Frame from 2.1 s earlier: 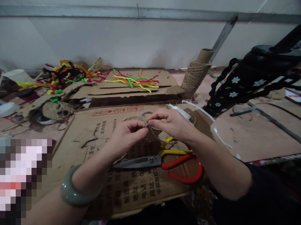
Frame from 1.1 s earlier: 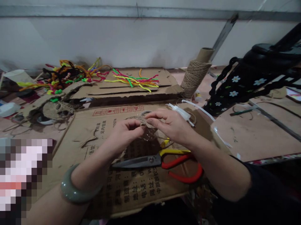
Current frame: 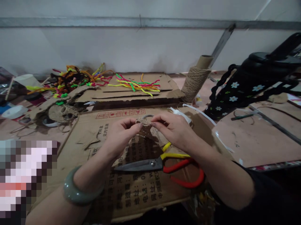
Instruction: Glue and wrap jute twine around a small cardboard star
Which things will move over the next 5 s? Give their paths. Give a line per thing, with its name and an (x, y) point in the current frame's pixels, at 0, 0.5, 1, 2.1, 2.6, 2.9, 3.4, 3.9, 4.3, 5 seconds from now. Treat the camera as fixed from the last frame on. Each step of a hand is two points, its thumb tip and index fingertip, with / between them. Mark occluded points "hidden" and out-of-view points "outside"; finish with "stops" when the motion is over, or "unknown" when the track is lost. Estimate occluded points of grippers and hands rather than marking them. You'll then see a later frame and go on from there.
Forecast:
small cardboard star: (145, 130) (147, 130) (149, 135) (149, 135) (146, 131) (145, 130) (144, 130) (144, 130) (146, 129) (148, 131)
jute twine strand: (149, 125) (150, 123) (152, 131) (152, 130) (150, 128) (149, 128) (148, 129) (149, 130) (152, 133) (153, 130)
left hand: (146, 125)/(142, 126) (146, 123)/(144, 126) (150, 131)/(148, 133) (148, 131)/(148, 133) (144, 123)/(143, 126) (143, 122)/(142, 125) (144, 122)/(142, 124) (145, 121)/(142, 124) (144, 121)/(143, 123) (146, 125)/(146, 127)
right hand: (153, 123)/(151, 124) (154, 121)/(152, 126) (153, 130)/(152, 134) (153, 124)/(147, 122) (152, 126)/(148, 123) (151, 128)/(147, 123) (153, 128)/(149, 124) (151, 127)/(148, 125) (151, 122)/(148, 120) (151, 124)/(148, 125)

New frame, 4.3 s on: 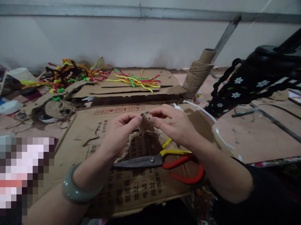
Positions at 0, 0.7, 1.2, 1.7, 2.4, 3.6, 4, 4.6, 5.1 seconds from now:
small cardboard star: (145, 126) (148, 128) (149, 129) (149, 133) (148, 132) (144, 128) (145, 129) stops
jute twine strand: (151, 130) (152, 127) (150, 123) (150, 128) (150, 126) (150, 126) (150, 122) stops
left hand: (144, 117)/(142, 120) (146, 122)/(146, 123) (148, 123)/(149, 124) (151, 126)/(149, 129) (147, 121)/(144, 126) (145, 121)/(142, 124) (147, 121)/(142, 125) (146, 122)/(144, 126) (146, 122)/(145, 126)
right hand: (150, 118)/(148, 116) (151, 120)/(148, 122) (152, 123)/(150, 124) (152, 129)/(149, 130) (149, 121)/(148, 124) (150, 128)/(146, 117) (155, 120)/(156, 122) (154, 117)/(156, 121) (152, 119)/(152, 123)

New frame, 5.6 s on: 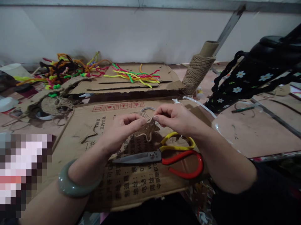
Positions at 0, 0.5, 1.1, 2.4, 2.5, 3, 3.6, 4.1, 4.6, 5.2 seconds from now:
small cardboard star: (147, 129) (150, 124) (150, 124) (149, 131) (150, 132) (147, 128) (144, 121) (145, 122) (147, 124) (150, 133)
jute twine strand: (152, 120) (156, 114) (155, 114) (150, 123) (150, 124) (148, 119) (147, 119) (150, 127) (152, 128) (154, 131)
left hand: (146, 120)/(147, 123) (146, 121)/(147, 124) (145, 120)/(146, 122) (149, 124)/(146, 128) (150, 126)/(147, 129) (147, 123)/(146, 126) (142, 114)/(140, 118) (144, 116)/(143, 119) (147, 119)/(147, 121) (152, 125)/(147, 128)
right hand: (154, 117)/(156, 122) (157, 113)/(158, 118) (156, 113)/(157, 118) (153, 122)/(155, 126) (152, 124)/(153, 127) (150, 117)/(147, 121) (148, 118)/(147, 118) (148, 115)/(150, 118) (150, 118)/(149, 120) (152, 125)/(150, 128)

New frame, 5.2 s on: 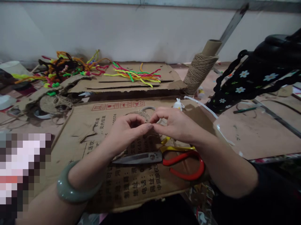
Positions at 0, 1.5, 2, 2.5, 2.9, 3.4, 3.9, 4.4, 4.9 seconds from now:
small cardboard star: (150, 133) (148, 130) (145, 126) (147, 127) (147, 127) (148, 127) (153, 130) (151, 134) (148, 128)
jute twine strand: (155, 131) (152, 126) (150, 123) (151, 118) (150, 117) (150, 117) (154, 119) (151, 127) (154, 122)
left hand: (153, 125)/(148, 128) (150, 120)/(147, 124) (147, 118)/(143, 123) (148, 120)/(145, 125) (147, 119)/(144, 123) (148, 119)/(144, 123) (149, 122)/(151, 120) (153, 132)/(152, 134) (149, 122)/(146, 125)
right hand: (153, 125)/(151, 128) (153, 124)/(148, 122) (154, 121)/(149, 115) (156, 114)/(155, 118) (155, 114)/(153, 117) (152, 115)/(151, 119) (157, 119)/(157, 122) (155, 127)/(152, 130) (156, 114)/(150, 113)

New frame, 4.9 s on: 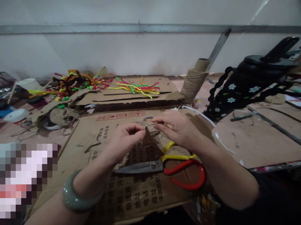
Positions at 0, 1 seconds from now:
small cardboard star: (149, 137) (145, 131)
jute twine strand: (154, 132) (147, 126)
left hand: (149, 132)/(147, 135) (145, 126)/(144, 128)
right hand: (155, 124)/(150, 124) (148, 128)/(146, 128)

